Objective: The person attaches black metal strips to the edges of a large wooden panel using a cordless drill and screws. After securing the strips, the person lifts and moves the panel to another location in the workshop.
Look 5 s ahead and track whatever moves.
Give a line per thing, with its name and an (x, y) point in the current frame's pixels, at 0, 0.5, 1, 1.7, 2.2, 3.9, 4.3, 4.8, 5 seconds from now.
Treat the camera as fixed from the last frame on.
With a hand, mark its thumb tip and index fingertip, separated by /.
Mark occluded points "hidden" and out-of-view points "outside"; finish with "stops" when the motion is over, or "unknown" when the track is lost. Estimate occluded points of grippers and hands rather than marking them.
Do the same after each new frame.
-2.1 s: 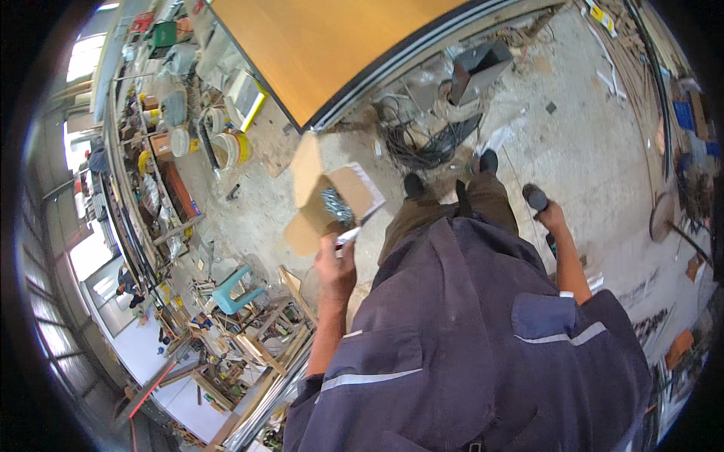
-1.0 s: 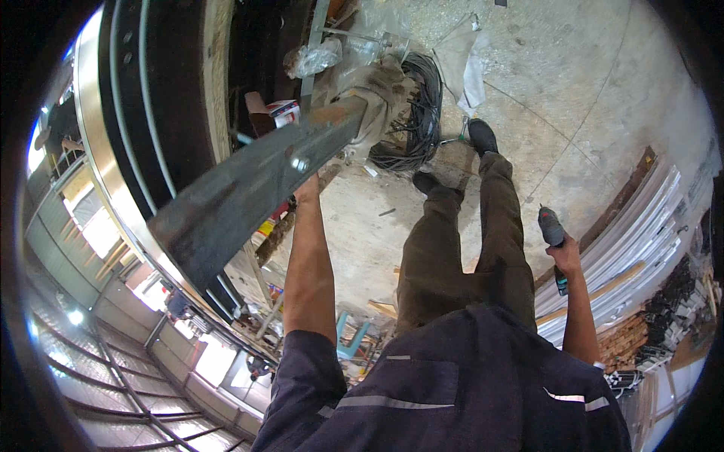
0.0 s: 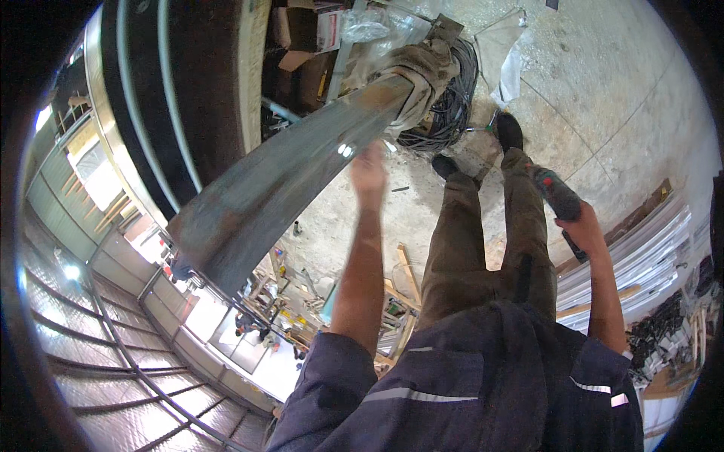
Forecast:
cordless drill: (561, 203) (431, 192) (369, 169) hidden hidden hidden hidden hidden hidden
left hand: (369, 147)/(370, 142) (472, 235)/(453, 216) (401, 192)/(393, 190) (288, 93)/(292, 85) (403, 222)/(386, 213) unknown
right hand: (560, 224)/(561, 201) (431, 219)/(428, 198) (480, 205)/(480, 189) (555, 261)/(558, 253) (553, 247)/(555, 239) unknown

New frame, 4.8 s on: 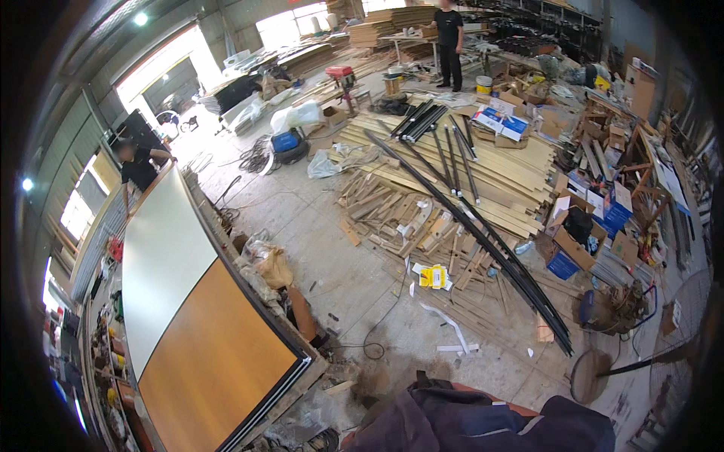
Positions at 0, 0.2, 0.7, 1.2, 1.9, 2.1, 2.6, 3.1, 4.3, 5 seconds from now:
large wood-grain and white panel with black edging: (190, 311) (190, 311) (190, 311) (190, 311) (190, 311) (190, 311) (190, 311) (190, 311) (190, 311) (172, 347)
left hand: (363, 423)/(359, 426) (367, 414)/(364, 417) (361, 414)/(359, 416) (351, 431)/(349, 432) (347, 427)/(344, 427) (346, 429)/(344, 430) (349, 421)/(346, 422) (351, 416)/(349, 417) (302, 419)/(314, 424) (231, 432)/(239, 435)
right hand: (446, 395)/(446, 392) (448, 391)/(448, 389) (431, 398)/(431, 398) (417, 400)/(414, 399) (439, 391)/(436, 390) (438, 391)/(436, 392) (439, 391)/(438, 390) (464, 396)/(461, 394) (378, 352)/(381, 356) (308, 324)/(309, 331)

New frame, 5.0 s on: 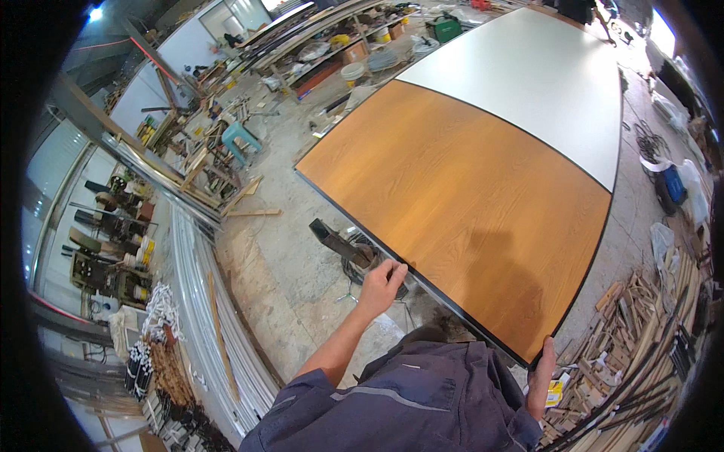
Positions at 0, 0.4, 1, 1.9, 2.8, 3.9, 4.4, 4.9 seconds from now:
large wood-grain and white panel with black edging: (486, 147) (478, 141) (480, 127) (586, 207) (625, 199) (655, 153) (651, 119) (650, 100)
left hand: (403, 268)/(400, 273) (328, 168)/(319, 165) (314, 148)/(309, 156) (350, 183)/(338, 193) (409, 206)/(391, 220) (527, 170)/(510, 183) (552, 118)/(539, 128) (570, 102)/(560, 111)
right hand: (550, 338)/(540, 332) (555, 341)/(544, 338) (552, 352)/(545, 352) (618, 364)/(608, 368) (640, 376)/(630, 380) (697, 273)/(690, 282) (697, 215)/(693, 224) (693, 169)/(691, 180)

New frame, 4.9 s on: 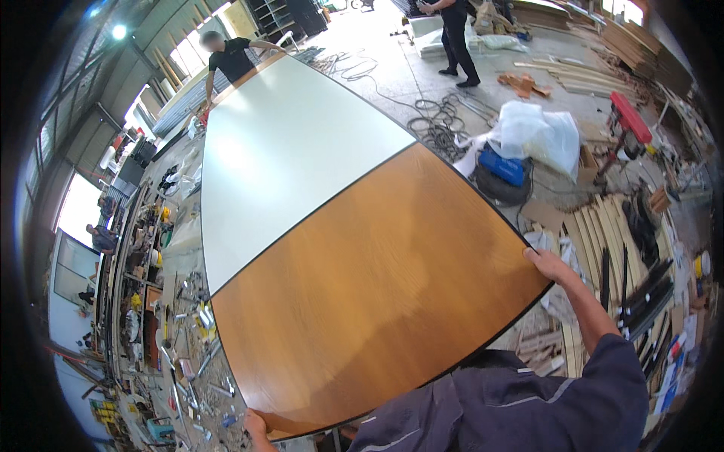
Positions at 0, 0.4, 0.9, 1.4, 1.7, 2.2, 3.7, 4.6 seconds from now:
large wood-grain and white panel with black edging: (339, 237) (330, 167) (327, 110) (317, 93) (307, 84) (298, 70) (249, 75) (217, 95)
left hand: (248, 406)/(252, 415) (254, 346)/(259, 355) (266, 258)/(272, 275) (289, 214)/(295, 228) (284, 178)/(292, 192) (290, 132)/(292, 143) (261, 106)/(264, 110) (223, 119)/(224, 123)
right hand: (527, 250)/(533, 255) (493, 160)/(498, 170) (452, 89)/(459, 100) (422, 62)/(427, 71) (397, 53)/(402, 60) (367, 43)/(373, 47) (288, 46)/(292, 48) (254, 65)/(258, 66)

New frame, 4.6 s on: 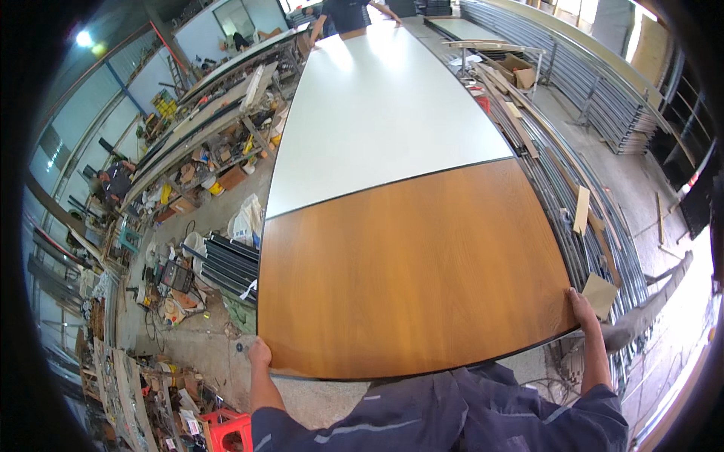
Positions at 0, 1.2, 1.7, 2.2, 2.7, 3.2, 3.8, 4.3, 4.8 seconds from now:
large wood-grain and white panel with black edging: (394, 203) (369, 80) (374, 64) (362, 48) (370, 38) (379, 32) (382, 23) (390, 22) (394, 18)
left hand: (261, 341)/(259, 342) (273, 166)/(271, 172) (286, 131)/(285, 140) (289, 96)/(286, 104) (307, 74)/(305, 81) (314, 60)/(311, 67) (322, 44)/(319, 50) (336, 43)/(333, 48) (338, 37)/(336, 42)
right hand: (570, 293)/(568, 301) (481, 117)/(486, 129) (455, 79)/(463, 89) (432, 65)/(438, 74) (433, 51)/(439, 59) (425, 43)/(429, 51) (419, 31)/(425, 38) (423, 25)/(428, 31) (422, 19)/(427, 24)

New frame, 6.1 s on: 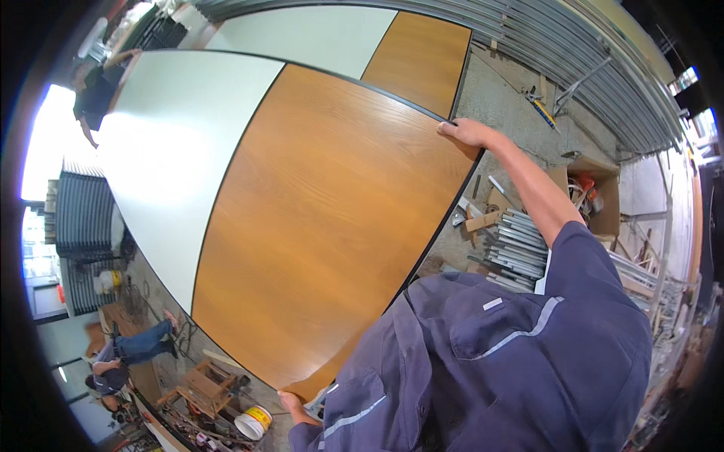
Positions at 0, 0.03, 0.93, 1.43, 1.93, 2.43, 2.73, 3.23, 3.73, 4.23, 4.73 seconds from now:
large wood-grain and white panel with black edging: (266, 192) (273, 186) (311, 81) (337, 50) (365, 43) (391, 58) (407, 56) (413, 58) (414, 64) stops
left hand: (278, 388)/(288, 389) (278, 385)/(289, 384) (297, 313)/(305, 326) (320, 252)/(326, 266) (367, 200)/(374, 220) (417, 167)/(418, 185) (416, 144)/(417, 160) (424, 138)/(426, 153) stops
right hand: (442, 130)/(457, 134) (442, 124)/(458, 130) (454, 45)/(461, 55) (461, 23)/(468, 33) (475, 16)/(479, 25) (474, 32)/(478, 39) (470, 26)/(474, 33) (467, 26)/(471, 32) stops

